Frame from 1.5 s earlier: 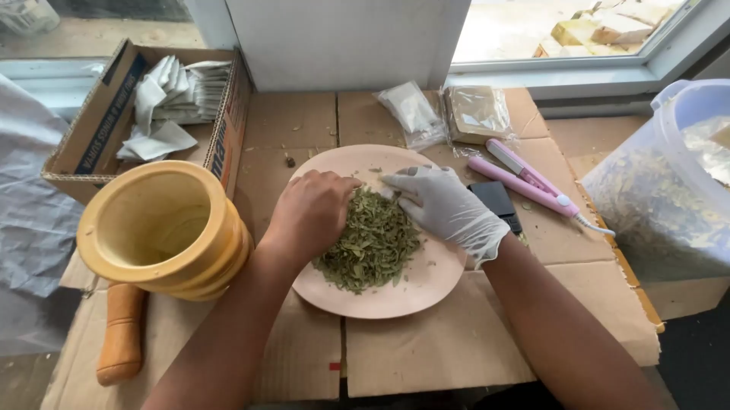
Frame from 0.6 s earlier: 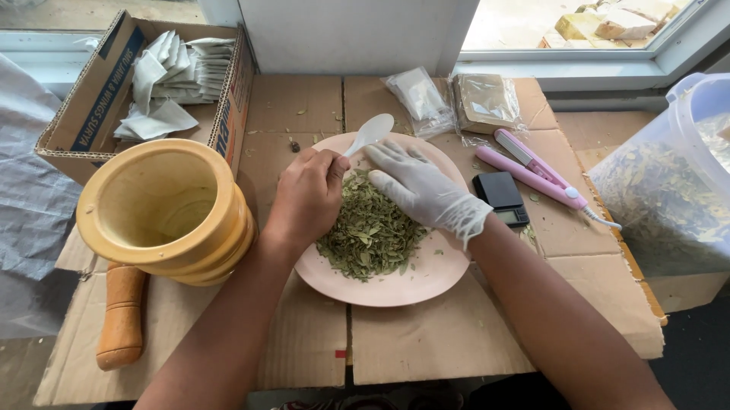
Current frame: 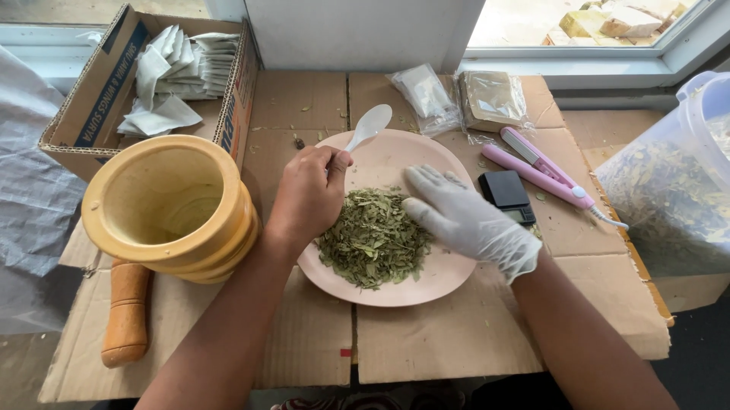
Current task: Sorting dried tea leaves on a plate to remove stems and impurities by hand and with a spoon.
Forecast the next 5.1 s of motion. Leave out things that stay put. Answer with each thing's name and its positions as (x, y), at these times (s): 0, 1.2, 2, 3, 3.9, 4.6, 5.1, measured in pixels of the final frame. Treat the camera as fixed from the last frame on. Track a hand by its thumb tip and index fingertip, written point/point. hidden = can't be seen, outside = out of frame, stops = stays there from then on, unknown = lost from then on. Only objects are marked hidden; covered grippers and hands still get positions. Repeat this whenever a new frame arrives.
white plastic spoon: (358, 137) (347, 125) (362, 149) (416, 124) (375, 175) (360, 200) (390, 200)
pile of dried tea leaves: (374, 237) (377, 222) (387, 236) (394, 241) stops
left hand: (343, 151)/(346, 165) (335, 141)/(340, 149) (347, 153)/(349, 156) (374, 157)/(365, 135) (347, 175)/(357, 170) (328, 192)/(323, 199) (404, 238)/(389, 221)
right hand: (402, 204)/(403, 167) (321, 261)/(311, 237) (382, 183)/(363, 171) (405, 133)/(398, 125) (390, 178)/(384, 174) (378, 197)/(367, 193) (434, 260)/(431, 238)

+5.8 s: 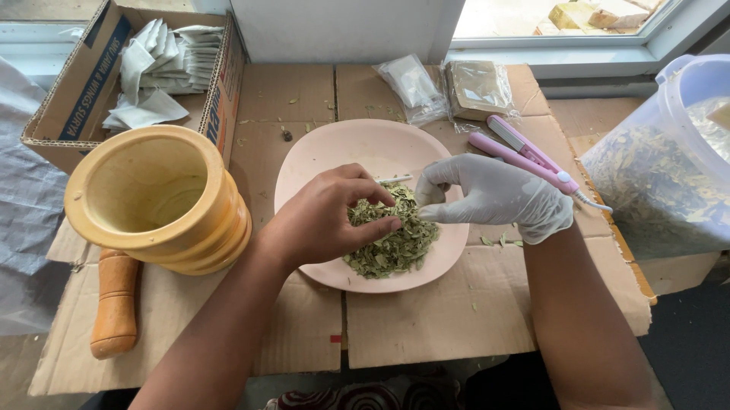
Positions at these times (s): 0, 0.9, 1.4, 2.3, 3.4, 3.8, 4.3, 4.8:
left hand: (397, 223)/(391, 209) (353, 185)/(363, 176) (355, 228)/(360, 221) (367, 209)/(363, 208) (340, 233)/(355, 215) (352, 221)/(358, 199) (350, 220)/(363, 193) (344, 218)/(357, 189)
right hand: (416, 221)/(428, 213) (389, 161)/(386, 149) (395, 177)/(388, 164) (371, 209)/(370, 204) (393, 160)/(395, 127) (390, 168)/(384, 139) (385, 176)/(383, 150) (369, 214)/(364, 204)

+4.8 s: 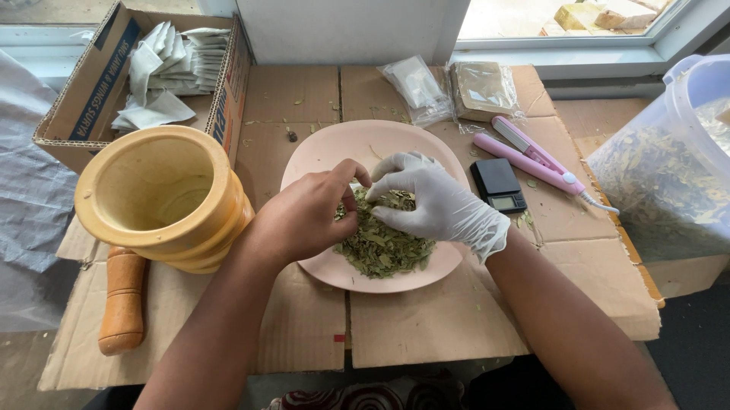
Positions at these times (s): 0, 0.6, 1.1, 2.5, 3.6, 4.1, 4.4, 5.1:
left hand: (347, 217)/(361, 188) (347, 209)/(363, 186) (357, 198)/(364, 195) (372, 198)/(364, 154) (357, 199)/(363, 179) (352, 224)/(353, 218) (335, 238)/(347, 229) (357, 231)/(352, 216)
right hand: (373, 213)/(368, 204) (375, 210)/(377, 205) (381, 205)/(381, 197) (373, 205)/(365, 193) (412, 147)/(407, 134) (417, 229)/(407, 210) (412, 230)/(406, 220) (405, 202)/(405, 190)

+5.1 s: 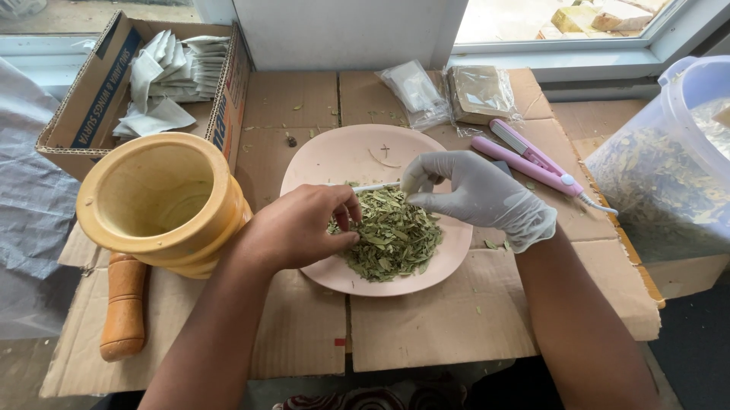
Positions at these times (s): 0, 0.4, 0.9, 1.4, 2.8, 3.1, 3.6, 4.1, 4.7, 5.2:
left hand: (356, 236)/(350, 220) (371, 204)/(368, 192) (361, 187)/(356, 190) (363, 190)/(356, 194) (365, 199)/(360, 200) stops
right hand: (403, 206)/(402, 194) (389, 186)/(386, 164) (390, 189)/(385, 169) (378, 189)/(374, 180) (380, 200)/(370, 186) (380, 196)/(374, 187) (378, 199)/(373, 193) (387, 185)/(381, 179) (389, 185)/(384, 181) (381, 186)/(378, 176)

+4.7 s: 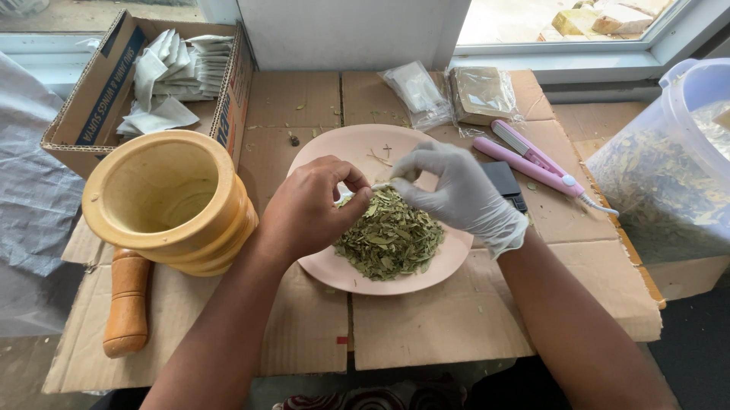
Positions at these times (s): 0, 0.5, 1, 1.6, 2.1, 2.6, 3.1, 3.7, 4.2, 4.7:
left hand: (365, 192)/(363, 195) (366, 196)/(362, 199) (366, 196)/(364, 200) (361, 192)/(359, 197) (364, 203)/(360, 204) (363, 208)/(359, 207) (363, 203)/(358, 204) (362, 193)/(360, 197) (365, 193)/(364, 196) (359, 178)/(365, 181)
right hand: (391, 183)/(387, 179) (383, 184)/(381, 175) (383, 187)/(382, 179) (400, 165)/(395, 171) (397, 149)/(401, 145) (395, 148)/(397, 143) (407, 158)/(400, 142) (377, 205)/(374, 194) (375, 201)/(369, 195) (384, 178)/(383, 169)

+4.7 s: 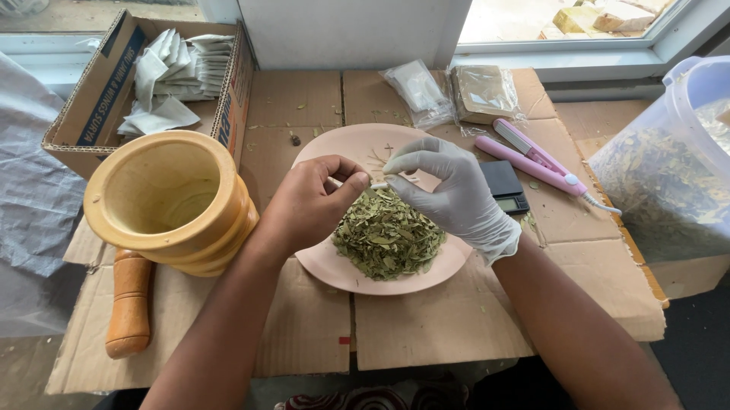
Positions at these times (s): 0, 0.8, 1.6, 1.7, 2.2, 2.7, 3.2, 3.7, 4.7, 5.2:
left hand: (360, 178)/(367, 181) (361, 176)/(367, 180) (357, 178)/(367, 181) (357, 180)/(368, 184) (356, 190)/(366, 184) (354, 213)/(369, 190) (337, 253)/(352, 201) (340, 242)/(352, 204) (369, 261)/(368, 208) (375, 233)/(358, 220)
right hand: (386, 178)/(385, 169) (376, 185)/(379, 176) (391, 174)/(392, 167) (392, 173)/(394, 167) (398, 148)/(394, 126) (400, 209)/(395, 202) (416, 245)/(408, 224) (412, 236)/(406, 219) (395, 267)/(367, 211) (399, 231)/(367, 197)

